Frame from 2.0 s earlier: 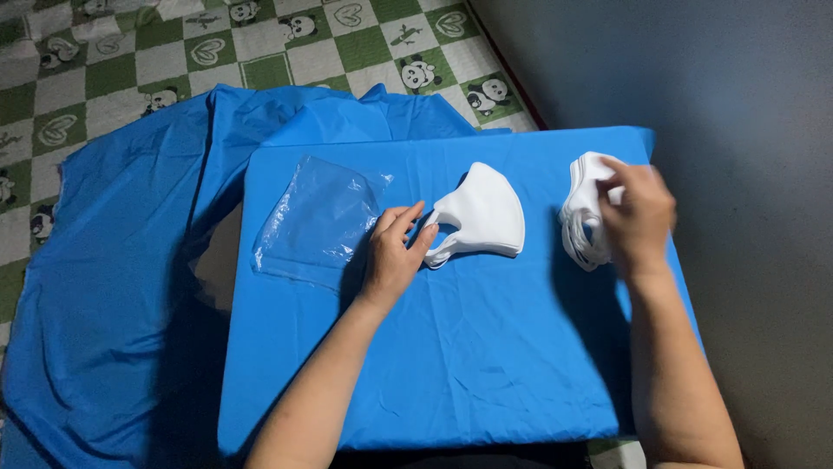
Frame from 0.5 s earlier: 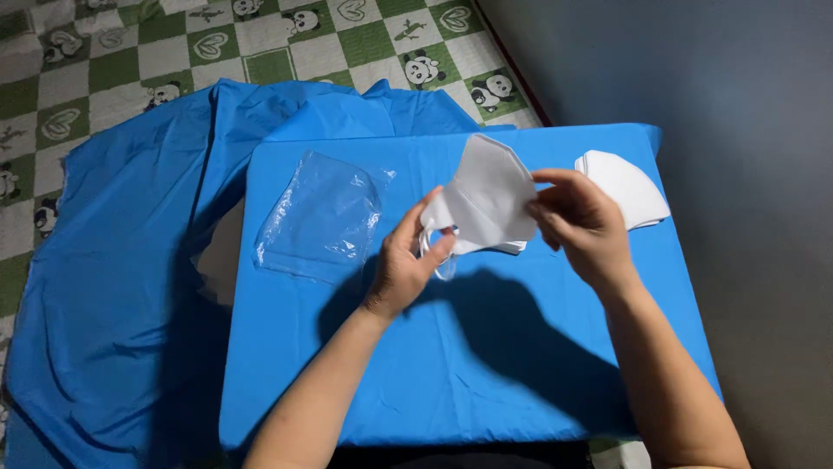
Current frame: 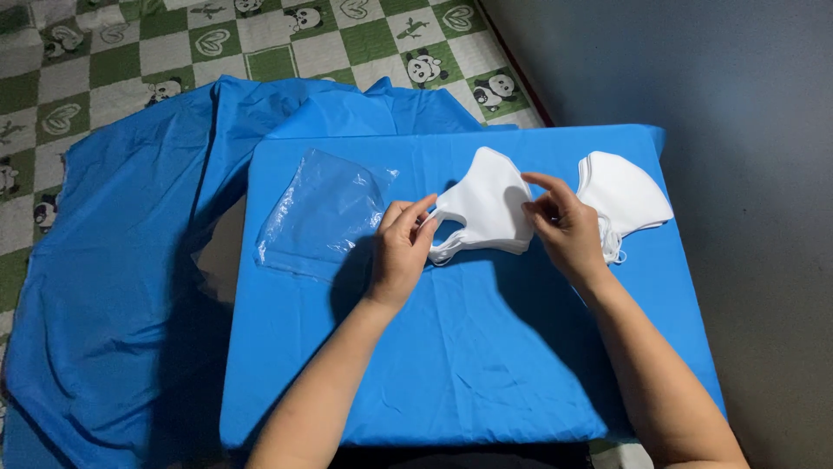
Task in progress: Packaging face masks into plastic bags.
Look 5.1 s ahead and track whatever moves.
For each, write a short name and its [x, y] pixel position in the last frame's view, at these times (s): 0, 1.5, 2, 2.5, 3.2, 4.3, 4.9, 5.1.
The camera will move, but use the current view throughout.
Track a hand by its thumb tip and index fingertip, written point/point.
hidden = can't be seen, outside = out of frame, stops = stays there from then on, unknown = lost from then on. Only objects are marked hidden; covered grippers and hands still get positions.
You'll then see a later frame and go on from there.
white folded face mask: [625, 193] [625, 193] [625, 193] [625, 193] [611, 188] [599, 160] [497, 194] [495, 195]
left hand: [434, 223]/[435, 196] [440, 229]/[432, 204] [436, 229]/[428, 204] [434, 226]/[417, 192] [429, 221]/[417, 190] [423, 217]/[415, 189] [422, 219]/[418, 189] [425, 219]/[423, 190]

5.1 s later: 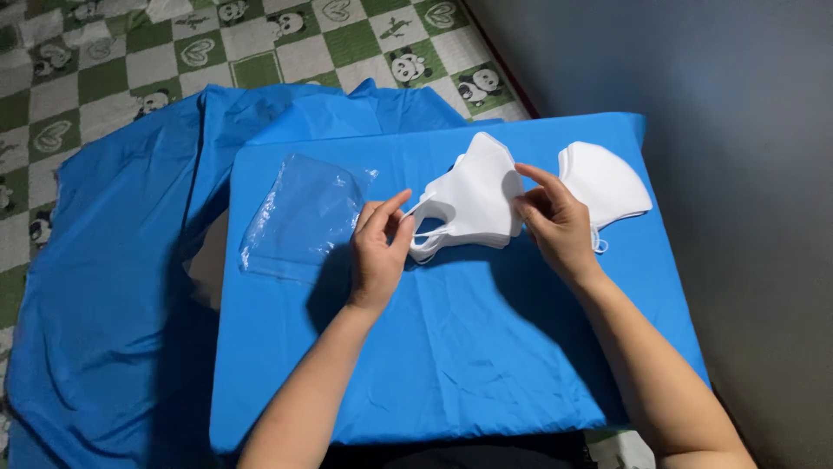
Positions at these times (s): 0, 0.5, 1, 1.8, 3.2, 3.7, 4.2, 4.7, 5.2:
white folded face mask: [607, 181] [607, 181] [607, 181] [591, 181] [467, 189] [466, 198] stops
right hand: [515, 201]/[519, 167] [510, 202]/[502, 183] [507, 207]/[495, 199] [614, 191]/[633, 182] [517, 201]/[521, 159] [510, 209]/[500, 186] [520, 207]/[507, 191] [610, 187]/[641, 155] [609, 189]/[626, 164]

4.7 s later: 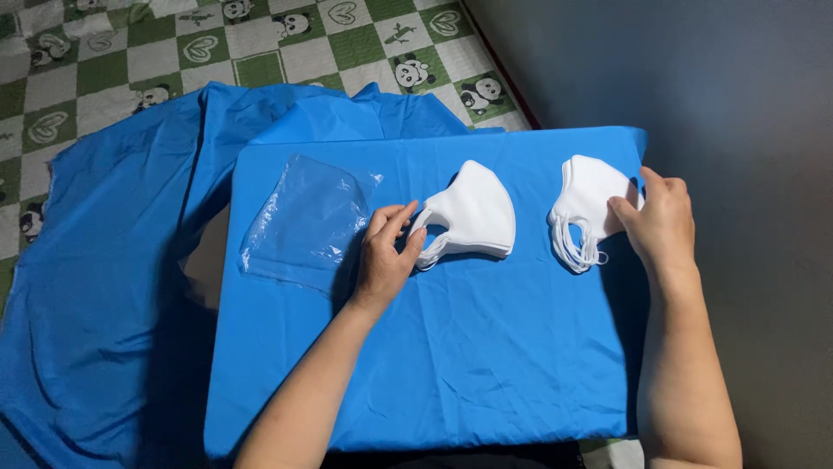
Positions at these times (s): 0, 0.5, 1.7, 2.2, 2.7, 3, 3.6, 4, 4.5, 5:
white folded face mask: [594, 195] [596, 194] [488, 193] [479, 199] [475, 205] [473, 206] [476, 207] [476, 207] [476, 207] hidden
white folded face mask: hidden hidden [601, 194] [601, 194] [601, 194] [601, 194] [601, 194] [596, 188] [578, 189] [480, 200]
left hand: [421, 230]/[415, 201] [421, 230]/[415, 201] [414, 222]/[409, 191] [421, 225]/[421, 199] [421, 232]/[421, 204] [423, 234]/[423, 208] [424, 226]/[414, 201] [423, 228]/[415, 202] [420, 225]/[413, 195] [419, 226]/[403, 187]
right hand: [615, 199]/[645, 169] [613, 202]/[630, 178] [526, 204]/[534, 173] [515, 208]/[516, 183] [510, 215]/[499, 205] [513, 217]/[499, 207] [604, 202]/[642, 157] [601, 209]/[635, 165] [612, 196]/[611, 185] [518, 208]/[520, 174]

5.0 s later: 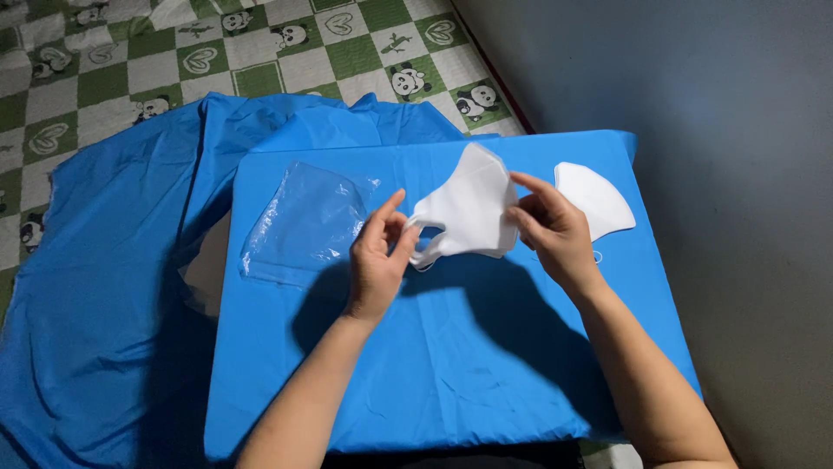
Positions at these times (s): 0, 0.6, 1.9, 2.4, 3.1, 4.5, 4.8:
white folded face mask: [596, 198] [596, 198] [596, 198] [596, 198] [578, 183] [467, 206] [468, 206]
left hand: [414, 230]/[397, 192] [413, 230]/[410, 201] [424, 231]/[410, 204] [421, 228]/[409, 203] [420, 226]/[409, 194] [419, 235]/[414, 205] [421, 234]/[414, 207]
right hand: [511, 211]/[512, 177] [506, 210]/[505, 180] [560, 194]/[553, 172] [594, 209]/[621, 165] [622, 188]/[619, 180] [505, 216]/[493, 196] [503, 217]/[494, 202]

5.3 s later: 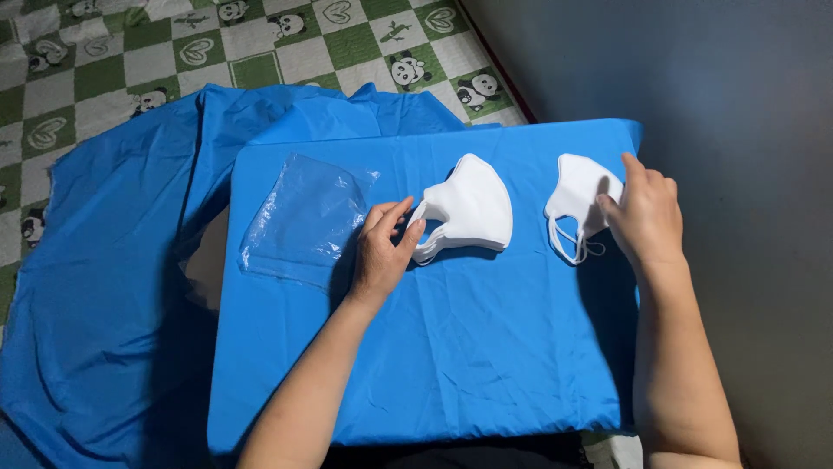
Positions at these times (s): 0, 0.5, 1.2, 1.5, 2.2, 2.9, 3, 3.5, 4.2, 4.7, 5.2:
white folded face mask: [582, 190] [584, 184] [511, 198] [470, 194] [465, 203] [468, 197] [468, 197] [468, 197] [468, 197] [468, 197] hidden
white folded face mask: hidden hidden [576, 191] [576, 191] [576, 191] [576, 191] [576, 191] [575, 196] [516, 203] [469, 216] [473, 191]
left hand: [420, 223]/[411, 197] [418, 223]/[410, 199] [438, 248]/[418, 186] [426, 224]/[412, 185] [418, 227]/[414, 194] [419, 218]/[404, 190] [415, 216]/[402, 187] [417, 220]/[410, 191] [445, 247]/[431, 197] [449, 246]/[437, 201] [417, 221]/[403, 182]
right hand: [602, 200]/[628, 155] [598, 206]/[621, 165] [573, 213]/[565, 189] [520, 204]/[522, 168] [507, 208]/[496, 186] [601, 194]/[609, 157] [609, 198]/[625, 161] [602, 203]/[621, 177] [551, 206]/[560, 169] [520, 209]/[517, 197] [522, 204]/[514, 189]

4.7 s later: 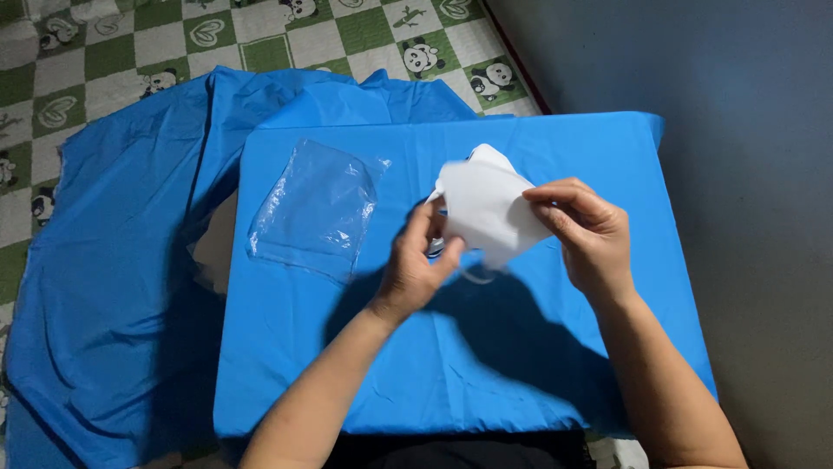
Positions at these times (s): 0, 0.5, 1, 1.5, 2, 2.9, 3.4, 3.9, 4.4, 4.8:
white folded face mask: [489, 212] [492, 186] [481, 197] [487, 198] [493, 201] [497, 196] [501, 197] [501, 200] [497, 200] [491, 203]
left hand: [458, 242]/[447, 195] [426, 215]/[413, 175] [424, 214]/[419, 182] [434, 217]/[423, 183] [451, 206]/[437, 185] [452, 191]/[443, 186] [459, 185]/[456, 167] [426, 177]/[430, 161] [481, 185]/[458, 165] [485, 199]/[460, 175]
right hand: [532, 205]/[530, 193] [533, 201]/[526, 185] [520, 213]/[509, 191] [509, 209]/[520, 181] [508, 209]/[521, 181] [509, 210]/[524, 182] [509, 209]/[524, 182] [511, 212]/[521, 176] [510, 212]/[511, 184] [510, 214]/[513, 181]

